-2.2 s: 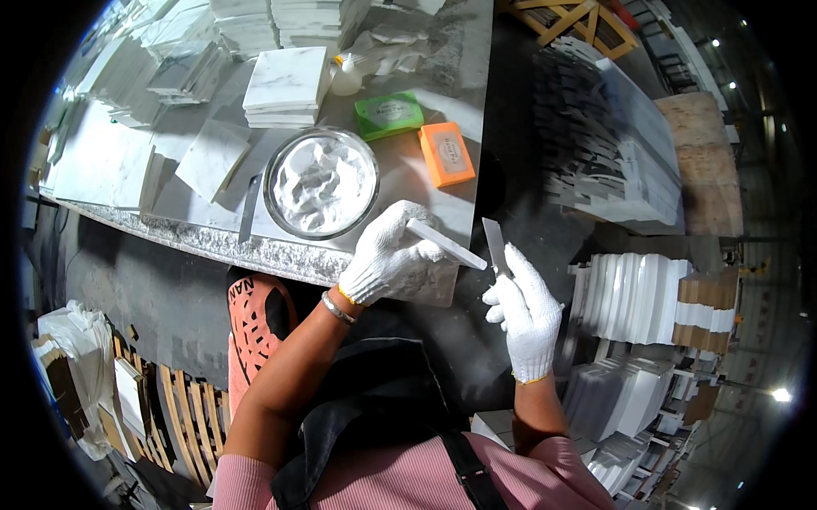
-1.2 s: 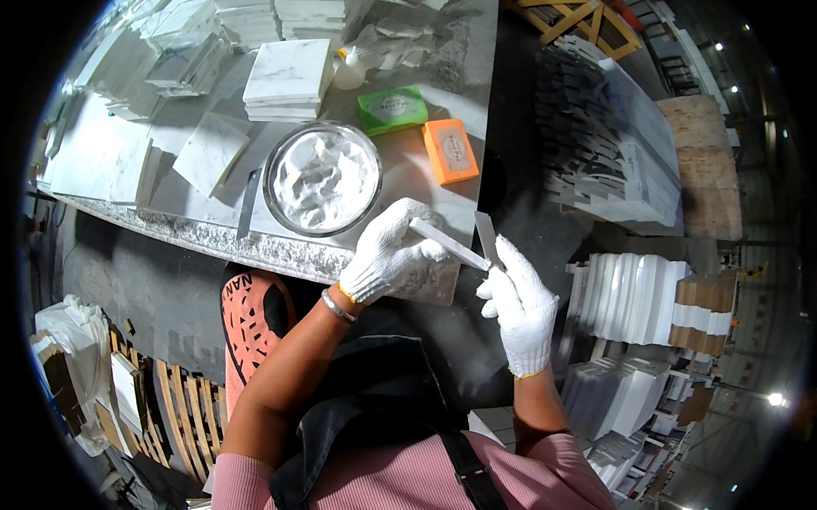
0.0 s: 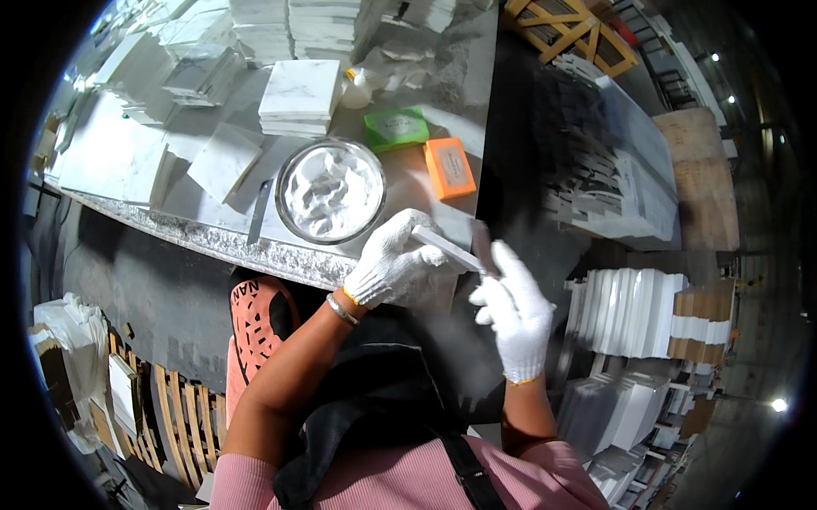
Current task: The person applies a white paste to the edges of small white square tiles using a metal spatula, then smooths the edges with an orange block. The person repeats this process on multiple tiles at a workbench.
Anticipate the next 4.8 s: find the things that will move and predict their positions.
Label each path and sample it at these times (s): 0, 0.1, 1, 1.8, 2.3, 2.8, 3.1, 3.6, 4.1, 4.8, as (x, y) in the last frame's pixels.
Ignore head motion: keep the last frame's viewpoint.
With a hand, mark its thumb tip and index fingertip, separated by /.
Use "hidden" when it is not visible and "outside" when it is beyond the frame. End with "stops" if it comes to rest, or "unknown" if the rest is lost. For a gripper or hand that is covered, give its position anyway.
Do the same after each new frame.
flat metal spatula blade: (483, 247) (523, 243) hidden (457, 247) (462, 254) (465, 244) (467, 242) (464, 240) (479, 245) (467, 238)
left hand: (442, 255)/(432, 232) (441, 249)/(434, 230) (448, 292)/(438, 248) (436, 257)/(435, 239) stops
right hand: (489, 283)/(496, 246) (522, 278)/(529, 244) (465, 280)/(472, 272) (489, 248)/(473, 231) (497, 258)/(481, 240) (492, 260)/(484, 241) (489, 263)/(484, 240) (483, 269)/(481, 242) (491, 274)/(492, 249) (477, 267)/(481, 243)

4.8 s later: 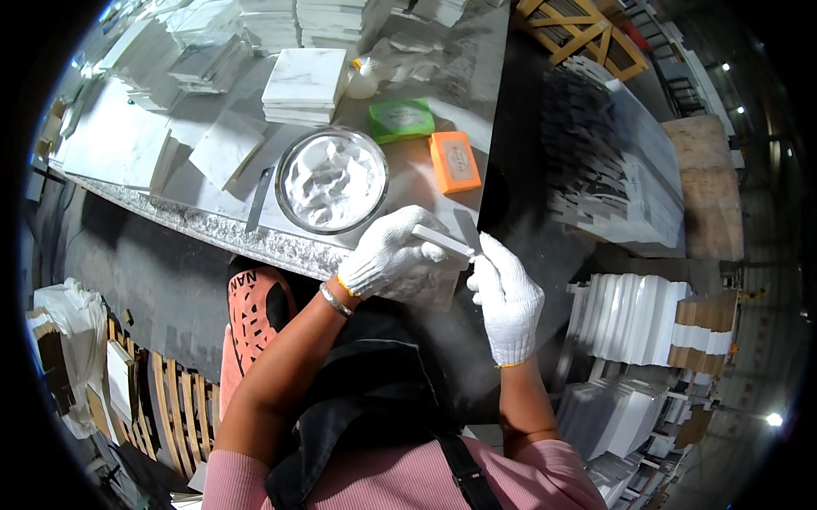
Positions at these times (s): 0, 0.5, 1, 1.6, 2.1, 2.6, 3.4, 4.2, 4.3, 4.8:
white square marble tile: (442, 246) (439, 245) (438, 243) (443, 246) (437, 241) (449, 244) (428, 296) (452, 257) (452, 259) (439, 257)
flat metal spatula blade: (470, 235) (463, 232) (460, 227) (471, 232) (459, 232) (530, 238) (489, 289) (488, 272) (492, 268) (455, 226)
left hand: (434, 255)/(438, 232) (437, 254)/(440, 234) (437, 254)/(440, 231) (435, 248)/(440, 235) (437, 252)/(440, 232) (440, 245)/(439, 227) (428, 258)/(434, 261) (452, 258)/(461, 217) (448, 269)/(455, 220) (425, 295)/(428, 230)
right hand: (479, 264)/(484, 240) (472, 263)/(478, 239) (469, 260)/(473, 236) (475, 265)/(482, 238) (466, 264)/(473, 233) (524, 275)/(541, 239) (513, 303)/(507, 295) (497, 282)/(493, 280) (501, 278)/(497, 275) (474, 240)/(468, 226)

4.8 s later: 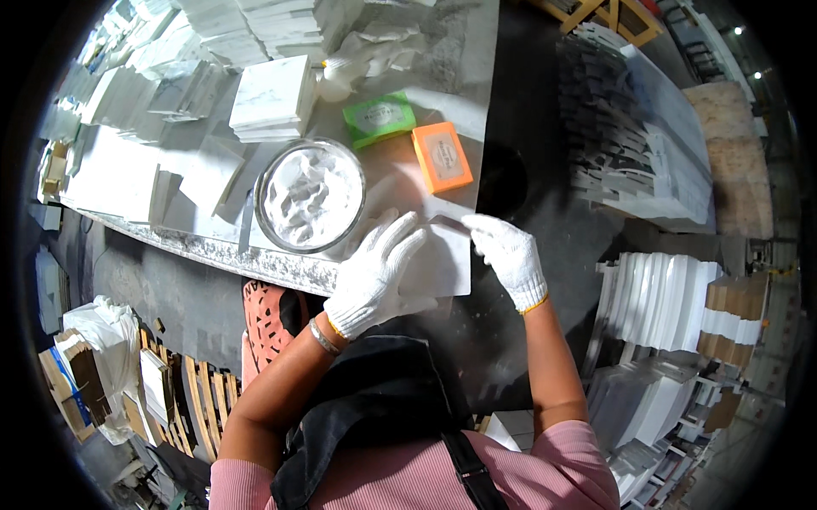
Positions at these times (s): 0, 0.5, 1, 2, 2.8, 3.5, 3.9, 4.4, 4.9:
flat metal spatula blade: (453, 224) (454, 231) (460, 252) (469, 272) (420, 280) (457, 247) (500, 300) (499, 251) (459, 273)
left hand: (424, 300)/(421, 234) (426, 297)/(422, 232) (420, 298)/(420, 228) (417, 295)/(417, 230) (418, 295)/(419, 227) (417, 298)/(414, 226) (422, 298)/(415, 224) (475, 379)/(494, 344) (419, 294)/(409, 232)
right hand: (475, 238)/(467, 223) (475, 251)/(470, 235) (477, 273)/(475, 253) (476, 298)/(479, 273) (434, 301)/(430, 279) (478, 270)/(475, 256) (509, 316)/(511, 303) (519, 269)/(516, 253) (482, 286)/(476, 270)

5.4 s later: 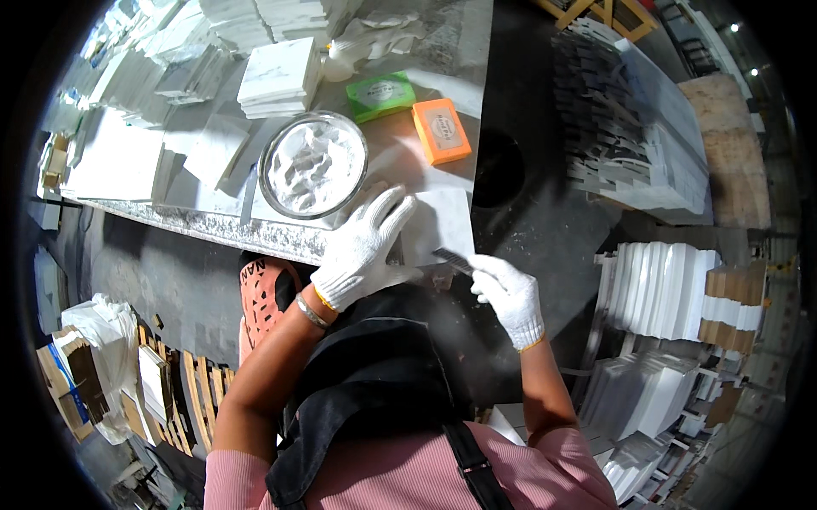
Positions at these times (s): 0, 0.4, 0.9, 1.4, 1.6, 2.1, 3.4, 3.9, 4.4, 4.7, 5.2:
white square marble tile: (437, 227) (449, 226) (453, 238) (432, 230) (427, 231) (437, 222) stops
flat metal spatula blade: (456, 261) (464, 236) (506, 242) (480, 227) (462, 226) (440, 248) (440, 240) (429, 243) (361, 278) (417, 247) (346, 188)
left hand: (412, 272)/(410, 201) (420, 268)/(415, 217) (440, 255)/(474, 200) (407, 270)/(402, 207) (396, 266)/(397, 212) (411, 257)/(400, 210) (419, 258)/(405, 234) (396, 248)/(395, 227) (371, 291)/(380, 291) (319, 263)/(335, 272) (320, 298)/(320, 271)
right hand: (479, 273)/(474, 255) (478, 261)/(476, 242) (512, 269)/(515, 245) (493, 250)/(493, 225) (473, 253)/(473, 229) (461, 274)/(459, 250) (457, 266)/(459, 237) (440, 275)/(445, 242) (386, 321)/(386, 272) (440, 276)/(436, 239) (410, 204)/(418, 163)

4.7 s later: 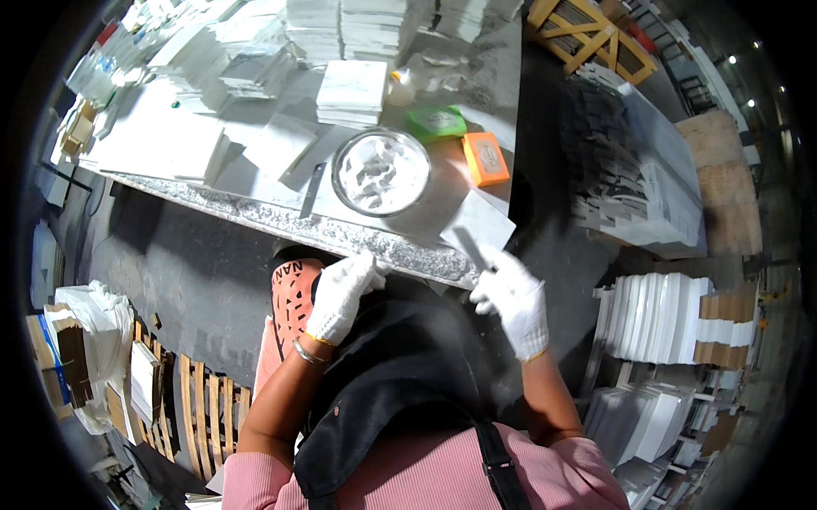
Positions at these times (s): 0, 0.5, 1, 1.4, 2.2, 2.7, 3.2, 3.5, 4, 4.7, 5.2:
white square marble tile: (477, 228) (477, 228) (478, 231) (480, 231) (466, 233) (502, 285) (449, 295) (444, 302) (444, 298) (437, 286) (371, 251)
flat metal spatula blade: (470, 249) (411, 194) stops
left hand: (374, 261)/(384, 273) (368, 295)/(366, 273) (383, 292)/(384, 275) (395, 293)/(395, 276) (394, 296)/(395, 280) (449, 301)/(451, 270) (450, 305)/(454, 283) (444, 306)/(451, 286) (431, 297)/(443, 283) (426, 288)/(435, 269) (360, 251)/(369, 234)
right hand: (483, 277)/(480, 247) (457, 217)/(465, 183) (501, 258)/(474, 221) (504, 243)/(466, 220) (472, 255)/(444, 216) (531, 301)/(483, 252) (462, 264)/(485, 215) (477, 258)/(481, 233) (524, 260)/(511, 245) (490, 253)/(480, 240) (418, 213)/(431, 185)

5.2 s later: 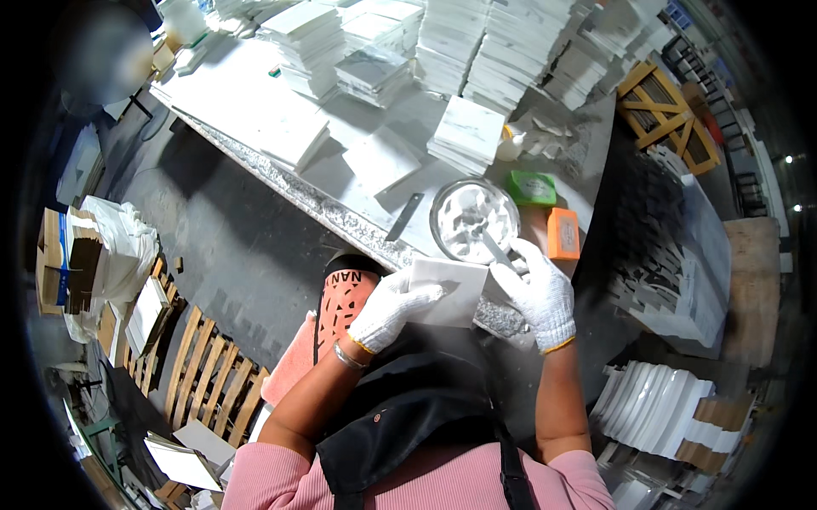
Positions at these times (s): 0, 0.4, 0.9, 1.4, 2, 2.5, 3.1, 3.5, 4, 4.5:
white square marble tile: (446, 292) (435, 272) (438, 267) (439, 266) (454, 255) (463, 214) stops
flat metal spatula blade: (499, 254) (499, 240) (494, 242) (498, 244) (515, 241) (527, 207) (521, 203) (521, 203) (523, 198) (518, 208)
left hand: (439, 291)/(447, 275) (430, 271)/(438, 256) (431, 265)/(437, 254) (432, 266)/(438, 255) (448, 255)/(450, 241) (451, 229)/(460, 205) (450, 233)/(462, 207) (453, 233)/(464, 206) (451, 234)/(461, 206) (455, 235)/(455, 213)
right hand: (497, 270)/(513, 246) (519, 255)/(519, 242) (514, 255)/(509, 246) (516, 253)/(509, 246) (535, 256)/(528, 243) (549, 230)/(541, 216) (543, 227)/(537, 214) (542, 232)/(538, 217) (549, 230)/(546, 215) (528, 251)/(531, 224)

